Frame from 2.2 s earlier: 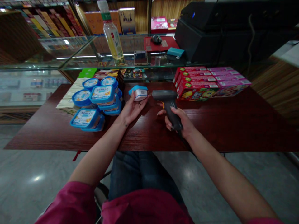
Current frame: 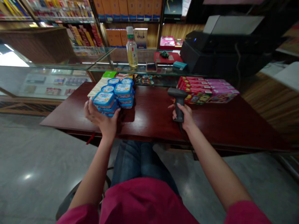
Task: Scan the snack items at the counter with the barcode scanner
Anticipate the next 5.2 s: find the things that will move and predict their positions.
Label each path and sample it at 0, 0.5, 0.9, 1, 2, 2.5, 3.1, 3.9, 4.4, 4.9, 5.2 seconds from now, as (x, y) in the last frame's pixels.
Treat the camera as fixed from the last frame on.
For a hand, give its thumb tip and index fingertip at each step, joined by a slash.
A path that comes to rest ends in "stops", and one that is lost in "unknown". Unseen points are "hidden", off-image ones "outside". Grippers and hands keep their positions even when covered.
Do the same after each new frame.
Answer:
black handheld barcode scanner: (179, 103) (238, 106) (233, 107) (231, 106) (183, 99) (186, 98) (187, 99) (199, 95) (220, 100) (192, 100) (191, 99)
red snack box: (198, 96) (198, 96) (194, 96) (194, 96) (160, 90) (160, 87) (154, 83) (147, 77) stops
red snack box: (196, 86) (196, 86) (196, 86) (196, 86) (196, 86) (196, 86) (196, 86) (196, 86) (199, 92) (169, 88) (168, 88)
right hand: (177, 104)/(175, 103) (228, 108)/(231, 107) (225, 108)/(225, 104) (224, 108)/(223, 105) (183, 98)/(178, 99) (187, 97)/(181, 98) (188, 96)/(182, 99) (202, 94)/(195, 96) (227, 98)/(215, 95) (193, 98)/(186, 100) (192, 99)/(185, 100)

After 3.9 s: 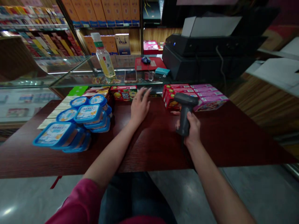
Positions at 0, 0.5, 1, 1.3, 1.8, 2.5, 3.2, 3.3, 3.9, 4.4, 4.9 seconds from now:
black handheld barcode scanner: (185, 111) (210, 114) (178, 118) (177, 117) (177, 117) (160, 106) (185, 93) (201, 92) (205, 91) (179, 112) (176, 115)
red snack box: (180, 100) (186, 105) (151, 103) (150, 103) (139, 101) (128, 99) (123, 95) stops
red snack box: (180, 91) (180, 91) (180, 91) (180, 91) (180, 91) (180, 91) (180, 91) (180, 91) (177, 100) (154, 99) (153, 99)
left hand: (148, 101)/(150, 88) (170, 109)/(177, 103) (138, 109)/(142, 101) (137, 108)/(142, 101) (126, 103)/(131, 97) (127, 106)/(128, 95) (147, 106)/(151, 93) (163, 106)/(171, 93) (162, 102)/(167, 96) (140, 106)/(145, 95) (141, 106)/(145, 95)
right hand: (188, 111)/(182, 111) (217, 112)/(204, 106) (178, 117)/(171, 117) (177, 118)/(171, 116) (178, 116)/(172, 116) (160, 105)/(159, 107) (173, 108)/(187, 91) (185, 102)/(201, 89) (194, 102)/(202, 87) (177, 127)/(176, 119) (175, 127)/(174, 123)

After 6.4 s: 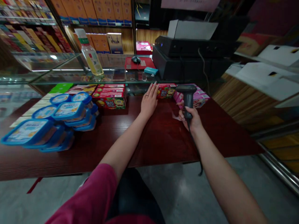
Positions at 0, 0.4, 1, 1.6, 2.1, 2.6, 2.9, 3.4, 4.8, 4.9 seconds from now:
black handheld barcode scanner: (188, 99) (192, 97) (176, 118) (172, 118) (167, 115) (155, 111) (165, 109) (222, 109) (172, 111) (171, 111)
red snack box: (166, 91) (166, 91) (144, 105) (142, 108) (130, 113) (112, 108) (113, 106) (110, 103) stops
pink snack box: (199, 100) (199, 100) (199, 100) (199, 100) (199, 100) (199, 100) (199, 100) (199, 100) (151, 100) (151, 100)
left hand: (155, 99)/(159, 86) (154, 97)/(158, 87) (131, 111)/(136, 102) (128, 113)/(133, 104) (114, 109)/(119, 103) (116, 112)/(122, 102) (115, 109)/(121, 99) (166, 117)/(173, 102) (137, 105)/(143, 96) (137, 106)/(143, 96)
right hand: (185, 108)/(184, 105) (189, 107)/(185, 104) (183, 126)/(175, 125) (178, 126)/(170, 126) (171, 124)/(165, 122) (158, 117)/(154, 118) (167, 115)/(163, 115) (217, 116)/(213, 114) (172, 119)/(170, 121) (171, 120)/(170, 121)

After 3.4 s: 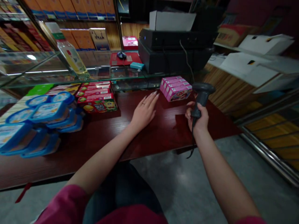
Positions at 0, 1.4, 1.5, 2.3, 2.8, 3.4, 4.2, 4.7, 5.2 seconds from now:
black handheld barcode scanner: (201, 98) (156, 104) (155, 103) (160, 105) (165, 105) (183, 104) (204, 103) (158, 106) (156, 107)
pink snack box: (179, 93) (137, 96) (137, 96) (110, 113) (97, 111) (93, 109) stops
pink snack box: (177, 85) (177, 85) (177, 85) (177, 85) (177, 85) (177, 85) (176, 94) (135, 97) (137, 98)
left hand: (154, 111)/(158, 95) (124, 102)/(129, 92) (124, 102)/(130, 92) (97, 119)/(105, 108) (98, 116)/(103, 106) (152, 114)/(162, 106) (164, 99)/(170, 91) (123, 104)/(130, 95) (125, 104)/(132, 96)
right hand: (197, 105)/(195, 103) (156, 111)/(155, 113) (155, 112)/(155, 114) (160, 112)/(158, 113) (165, 110)/(162, 111) unknown

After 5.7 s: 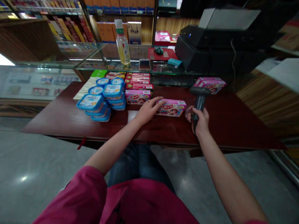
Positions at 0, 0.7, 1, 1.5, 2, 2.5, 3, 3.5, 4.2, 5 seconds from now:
black handheld barcode scanner: (200, 101) (169, 99) (191, 96) (242, 96) (240, 96) (216, 104) (203, 101) (208, 101) (172, 101) (231, 93)
pink snack box: (171, 108) (142, 105) (139, 102) (138, 99) stops
pink snack box: (212, 86) (212, 86) (212, 86) (212, 86) (216, 86) (184, 91) (179, 91) (182, 103) (139, 109) (138, 105)
left hand: (156, 107)/(164, 102) (137, 109)/(144, 101) (134, 107)/(140, 96) (191, 103)/(206, 94) (202, 90)/(208, 83) (171, 94)/(176, 89) (166, 95)/(172, 89) (169, 103)/(177, 96) (131, 113)/(134, 103) (193, 103)/(190, 87)
right hand: (192, 109)/(194, 108) (163, 108)/(169, 103) (183, 104)/(189, 101) (225, 101)/(237, 98) (228, 100)/(235, 99) (215, 110)/(210, 113) (201, 108)/(201, 111) (204, 107)/(202, 109) (167, 106)/(169, 106) (222, 94)/(223, 96)

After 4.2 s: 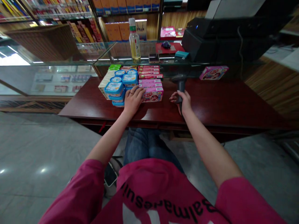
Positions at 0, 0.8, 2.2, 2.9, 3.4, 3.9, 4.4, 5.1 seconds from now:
black handheld barcode scanner: (181, 86) (238, 77) (210, 105) (210, 105) (186, 92) (184, 91) (182, 93) (189, 98)
pink snack box: (214, 73) (214, 73) (174, 98) (168, 101) (150, 99) (153, 98) (151, 98) (156, 103)
left hand: (144, 99)/(146, 91) (200, 91)/(197, 76) (159, 103)/(166, 96) (155, 105)/(161, 95) (140, 102)/(141, 91) (146, 103)/(150, 94) (135, 88)/(136, 80) (147, 107)/(148, 100)
right hand: (176, 91)/(178, 92) (228, 79)/(230, 82) (209, 111)/(209, 116) (207, 112)/(208, 116) (186, 94)/(184, 97) (185, 92)/(182, 95) (182, 96)/(181, 97) (190, 102)/(187, 103)

